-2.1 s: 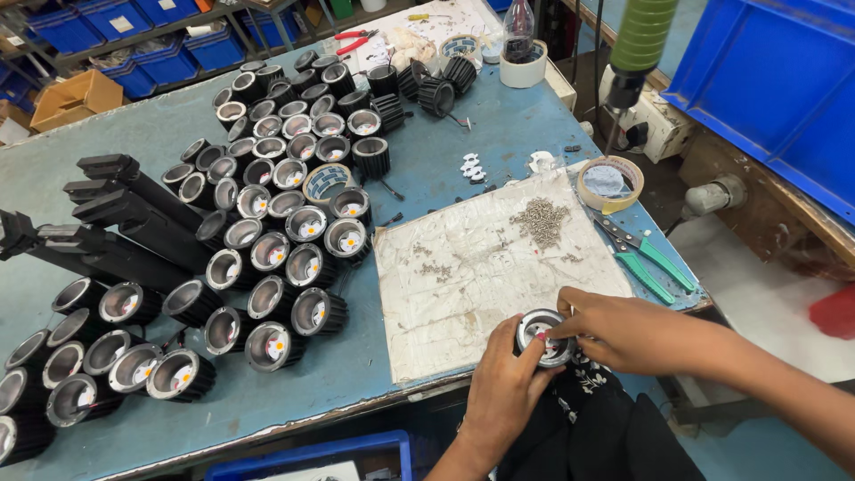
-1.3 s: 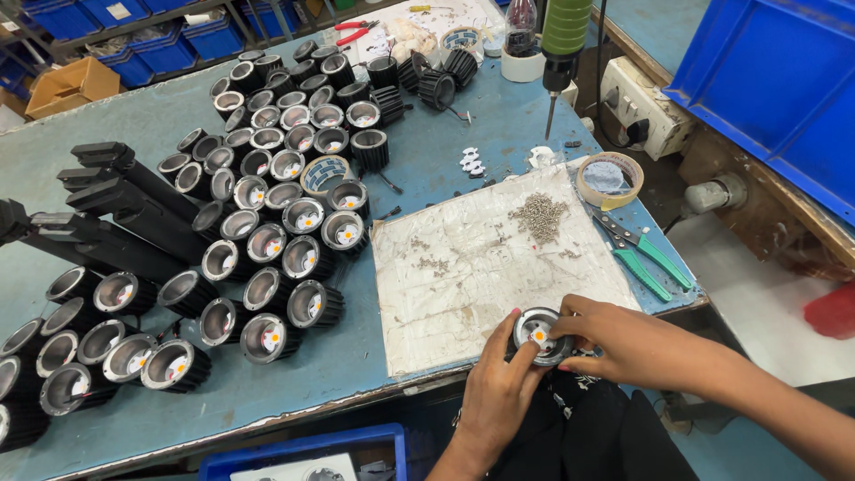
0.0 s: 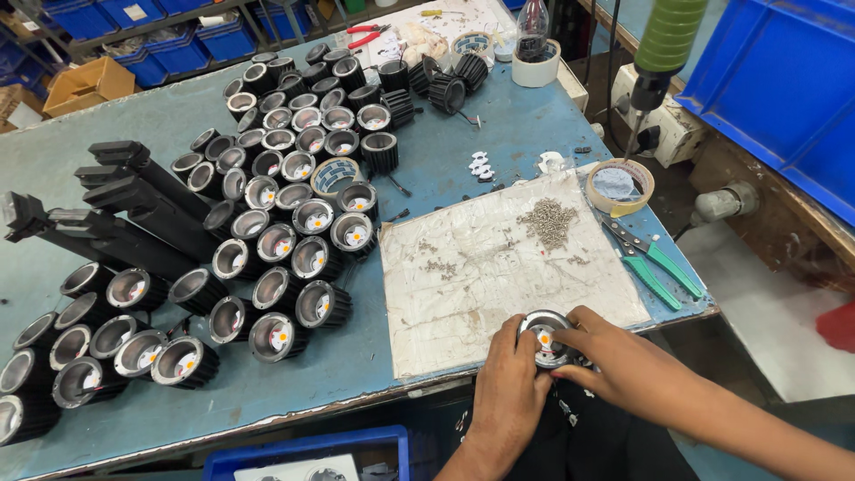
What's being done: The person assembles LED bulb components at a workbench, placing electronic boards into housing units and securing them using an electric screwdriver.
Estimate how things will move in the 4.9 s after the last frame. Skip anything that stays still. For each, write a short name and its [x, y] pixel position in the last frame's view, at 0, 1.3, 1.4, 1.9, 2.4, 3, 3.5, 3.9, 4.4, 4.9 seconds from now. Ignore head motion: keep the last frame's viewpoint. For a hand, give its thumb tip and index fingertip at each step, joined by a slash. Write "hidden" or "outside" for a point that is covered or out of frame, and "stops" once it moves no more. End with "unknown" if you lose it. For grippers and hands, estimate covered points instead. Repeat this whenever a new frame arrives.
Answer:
white plastic LED chip holder: [478, 158] [478, 158] [478, 158] [478, 158] [478, 158] [466, 160] [535, 326] [532, 332] stops
left hand: [549, 377]/[532, 338] [545, 374]/[526, 338] [542, 372]/[523, 336] [542, 371]/[525, 332] [544, 368]/[508, 306] [546, 369]/[508, 304] [547, 364]/[508, 298] [548, 365]/[512, 304] [541, 367]/[524, 322] [539, 369]/[530, 327]
right hand: [558, 378]/[546, 332] [553, 375]/[541, 326] [553, 377]/[537, 326] [554, 377]/[548, 329] [488, 168]/[481, 155] [471, 170]/[477, 156] [557, 349]/[525, 314] [550, 345]/[527, 322] [555, 337]/[532, 324] [570, 356]/[540, 336]

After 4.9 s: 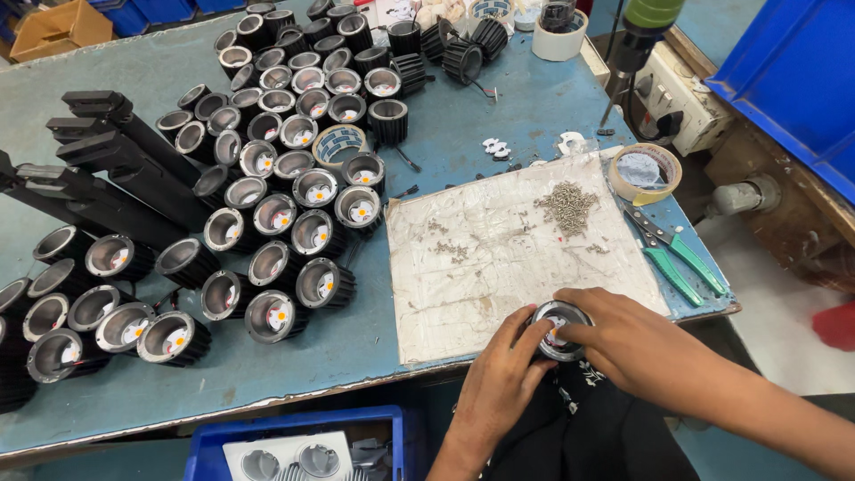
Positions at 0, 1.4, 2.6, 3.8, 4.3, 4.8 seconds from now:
right hand: [587, 355]/[555, 331] [593, 355]/[561, 337] [602, 338]/[576, 322] [573, 334]/[566, 319] [598, 307]/[586, 292] [583, 370]/[551, 298]

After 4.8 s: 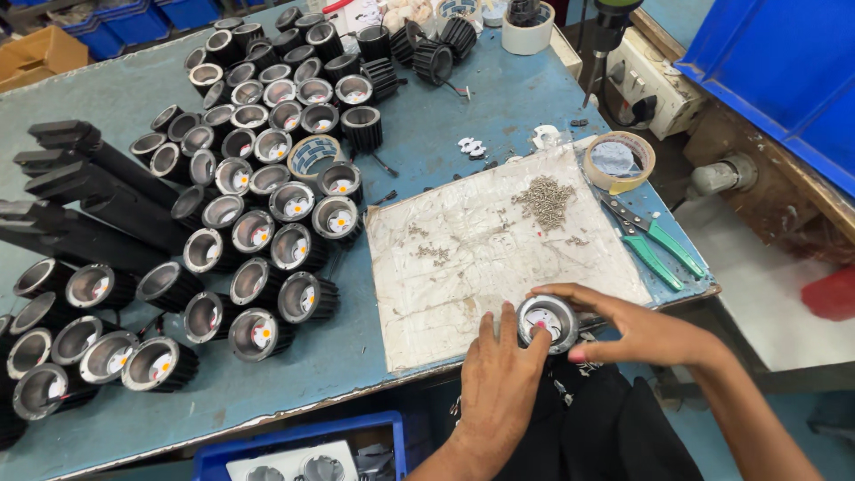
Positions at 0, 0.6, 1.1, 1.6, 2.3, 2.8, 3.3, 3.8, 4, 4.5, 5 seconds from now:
left hand: [526, 355]/[533, 326] [522, 358]/[528, 318] [535, 359]/[536, 321] [534, 358]/[537, 323] [541, 365]/[530, 323] [530, 363]/[535, 319] [524, 324]/[539, 302] [538, 333]/[546, 324] [539, 336]/[543, 329] [536, 337]/[542, 318] [541, 330]/[545, 323]

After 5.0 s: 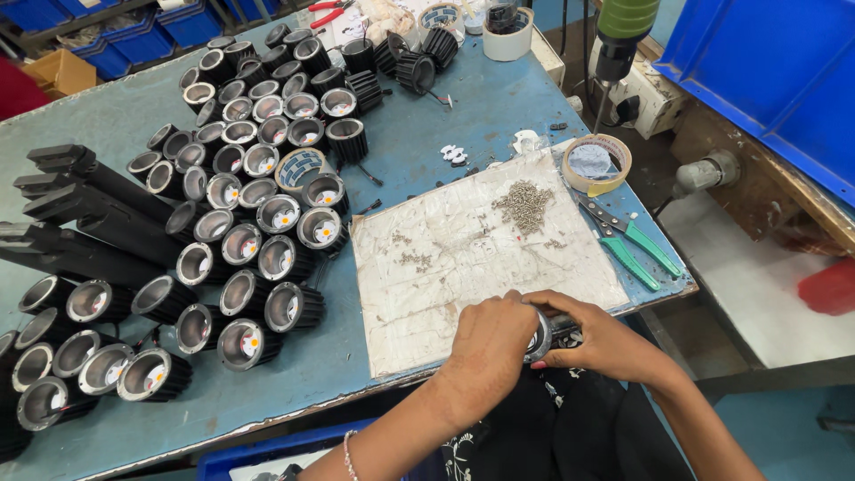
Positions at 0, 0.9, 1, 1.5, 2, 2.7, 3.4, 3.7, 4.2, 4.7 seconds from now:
left hand: [522, 336]/[527, 329] [513, 377]/[515, 335] [513, 373]/[514, 334] [519, 376]/[516, 336] [527, 378]/[512, 340] [512, 362]/[504, 336] [526, 367]/[515, 330] stops
right hand: [542, 366]/[522, 301] [536, 372]/[518, 305] [537, 370]/[520, 302] [537, 371]/[522, 303] [541, 369]/[521, 300] [531, 368]/[520, 300] [546, 340]/[537, 331] [536, 343]/[528, 325] [533, 329]/[535, 324] [545, 337]/[533, 323]

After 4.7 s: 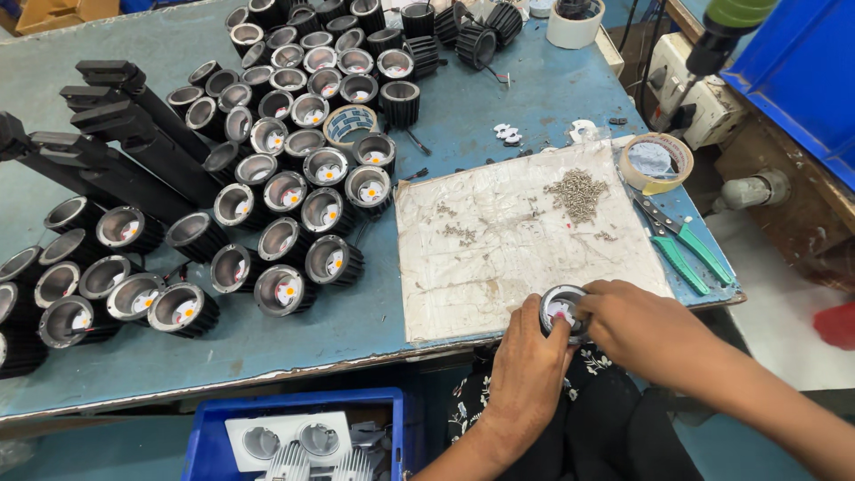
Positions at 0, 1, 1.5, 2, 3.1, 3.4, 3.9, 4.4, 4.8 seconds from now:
left hand: [571, 350]/[557, 318] [572, 350]/[560, 312] [572, 351]/[563, 314] [566, 354]/[567, 323] [559, 356]/[558, 320] [561, 355]/[560, 315] [556, 345]/[562, 310] [552, 346]/[556, 319] [550, 349]/[555, 314]
right hand: [592, 326]/[578, 311] [606, 316]/[605, 290] [606, 311]/[606, 289] [604, 308]/[607, 290] [598, 346]/[576, 310] [599, 345]/[576, 309] [600, 343]/[577, 308] [657, 292]/[638, 276] [624, 324]/[607, 307]

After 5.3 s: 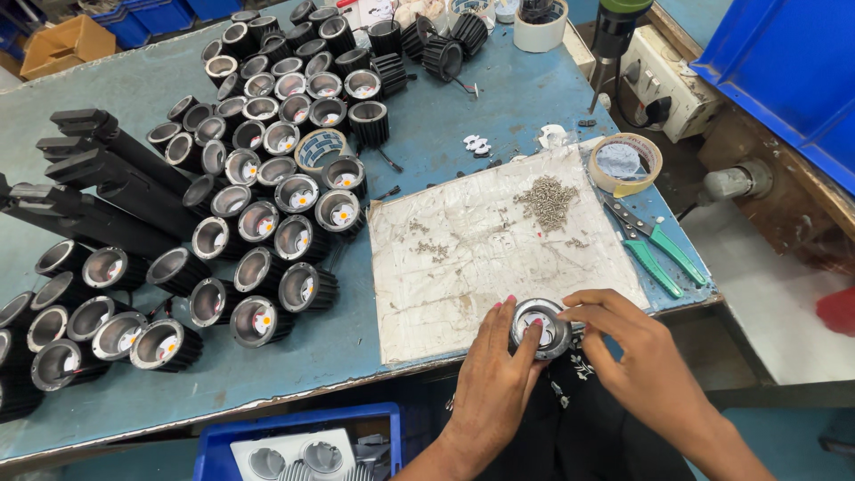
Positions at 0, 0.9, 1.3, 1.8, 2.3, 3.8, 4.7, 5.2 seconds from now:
black round LED housing with silver rim: [541, 329] [541, 332] [542, 329] [542, 332] [528, 328] stops
white plastic LED chip holder: [537, 329] [536, 332] [537, 330] [540, 331] [524, 330] stops
green electric screwdriver: [617, 20] [617, 20] [617, 20] [617, 20] [617, 20] outside outside [669, 20]
small metal screw: hidden hidden hidden hidden hidden [590, 124] [614, 137] [611, 159]
left hand: [542, 365]/[536, 322] [523, 362]/[526, 329] [524, 360]/[529, 325] [534, 360]/[535, 329] [540, 365]/[519, 339] [537, 360]/[517, 328] [538, 358]/[516, 329] [537, 362]/[518, 335]
right hand: [585, 335]/[566, 316] [595, 318]/[578, 305] [565, 350]/[550, 317] [563, 343]/[548, 322] [513, 288]/[503, 276] [580, 126]/[580, 125] [611, 143]/[622, 140] [632, 79]/outside

